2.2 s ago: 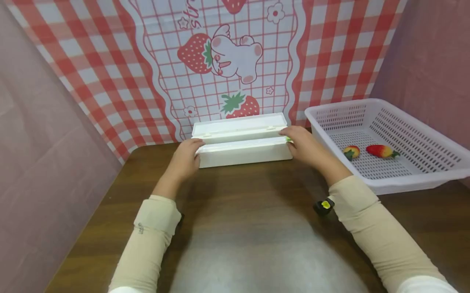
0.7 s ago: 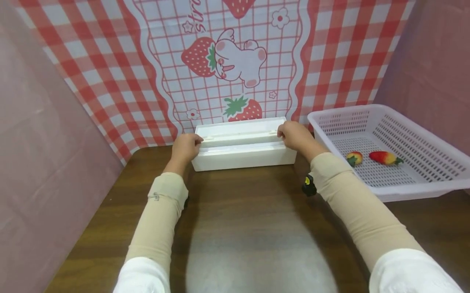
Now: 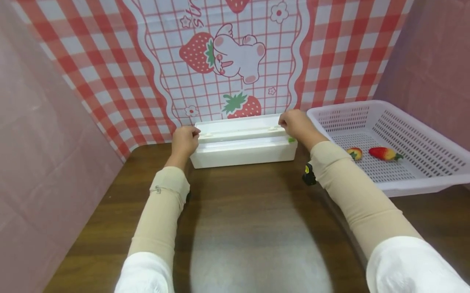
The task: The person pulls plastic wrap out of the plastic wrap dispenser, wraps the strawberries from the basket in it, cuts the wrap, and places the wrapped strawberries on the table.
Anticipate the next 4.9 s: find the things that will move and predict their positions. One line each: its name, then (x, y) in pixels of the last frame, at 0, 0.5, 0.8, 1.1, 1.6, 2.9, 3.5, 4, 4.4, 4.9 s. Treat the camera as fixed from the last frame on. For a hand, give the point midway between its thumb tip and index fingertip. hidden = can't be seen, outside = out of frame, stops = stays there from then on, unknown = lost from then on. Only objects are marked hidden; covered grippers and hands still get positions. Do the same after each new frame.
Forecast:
clear plastic wrap sheet: (240, 137) (239, 135) (239, 134) (239, 132) (240, 131) (239, 126) (239, 123) (238, 121) (238, 119) (238, 115)
left hand: (204, 133) (202, 127) (200, 126) (201, 124) (199, 120) (194, 110) (192, 104) (189, 99) (188, 94) (185, 89)
right hand: (284, 124) (285, 120) (286, 117) (288, 115) (288, 112) (289, 103) (289, 97) (289, 92) (289, 86) (290, 79)

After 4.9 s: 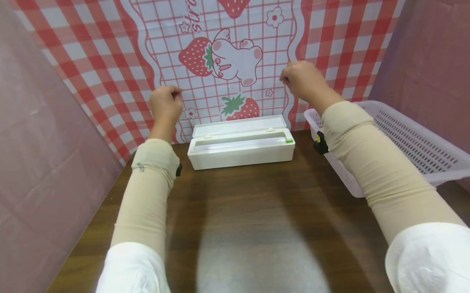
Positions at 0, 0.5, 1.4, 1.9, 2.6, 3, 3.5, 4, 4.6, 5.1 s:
clear plastic wrap sheet: (236, 116) (236, 113) (235, 109) (235, 106) (234, 103) (234, 101) (234, 98) (235, 95) (234, 93) (234, 102)
left hand: (184, 91) (182, 85) (179, 74) (176, 69) (172, 60) (170, 56) (168, 50) (167, 42) (161, 41) (157, 59)
right hand: (286, 81) (287, 75) (291, 62) (293, 56) (294, 45) (295, 39) (299, 35) (301, 27) (303, 22) (312, 42)

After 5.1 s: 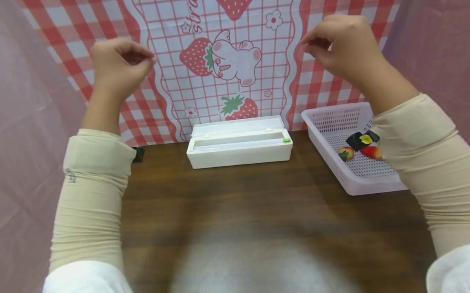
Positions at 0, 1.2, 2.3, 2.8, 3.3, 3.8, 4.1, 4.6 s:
clear plastic wrap sheet: (234, 101) (243, 178) (244, 198) (245, 197) (248, 198) (251, 196) stops
left hand: (160, 58) (179, 203) (197, 242) (199, 242) (227, 221) (256, 209) (263, 213) (271, 214)
right hand: (308, 44) (312, 195) (311, 241) (308, 240) (308, 215) (345, 180) (355, 160) (354, 138)

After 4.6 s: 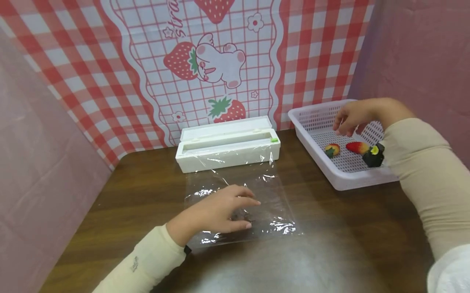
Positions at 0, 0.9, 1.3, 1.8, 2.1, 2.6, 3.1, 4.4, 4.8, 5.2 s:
red and yellow strawberry: (332, 151) (332, 151) (331, 149) (332, 148) (329, 147) (331, 129) (323, 127) (258, 180) (241, 200) (236, 212)
left hand: (259, 213) (259, 216) (260, 217) (260, 218) (259, 218) (260, 219) (258, 218) (245, 217) (239, 217) (236, 219)
right hand: (338, 135) (331, 146) (330, 150) (331, 151) (330, 148) (332, 132) (325, 131) (262, 184) (245, 205) (238, 214)

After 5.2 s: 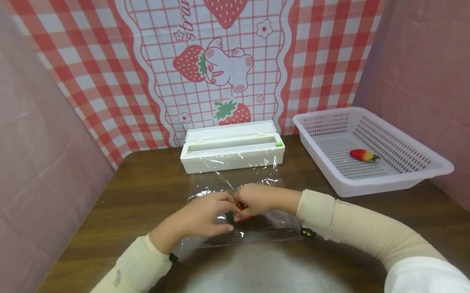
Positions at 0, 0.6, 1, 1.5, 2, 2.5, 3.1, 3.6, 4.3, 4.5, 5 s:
left hand: (240, 220) (240, 220) (225, 226) (192, 249) (190, 241) (191, 222) (189, 214) (193, 219) (193, 224) (192, 224) (195, 216)
right hand: (242, 216) (244, 213) (270, 220) (297, 238) (298, 232) (291, 208) (288, 203) (287, 207) (290, 207) (291, 207) (285, 194)

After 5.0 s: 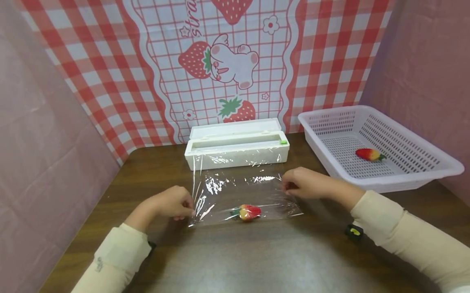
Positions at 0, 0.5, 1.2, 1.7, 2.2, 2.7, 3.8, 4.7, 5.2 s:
clear plastic wrap sheet: (241, 190) (240, 186) (241, 182) (243, 181) (242, 178) (242, 174) (243, 170) (241, 174) (242, 175)
red and yellow strawberry: (248, 212) (248, 212) (247, 206) (246, 199) (246, 196) (245, 187) (244, 178) (244, 183) (245, 184)
left hand: (199, 213) (244, 212) (246, 202) (243, 188) (243, 197) (240, 184) (226, 181) (209, 194) (209, 196)
right hand: (290, 193) (259, 212) (257, 199) (259, 188) (259, 195) (257, 181) (271, 176) (288, 182) (291, 183)

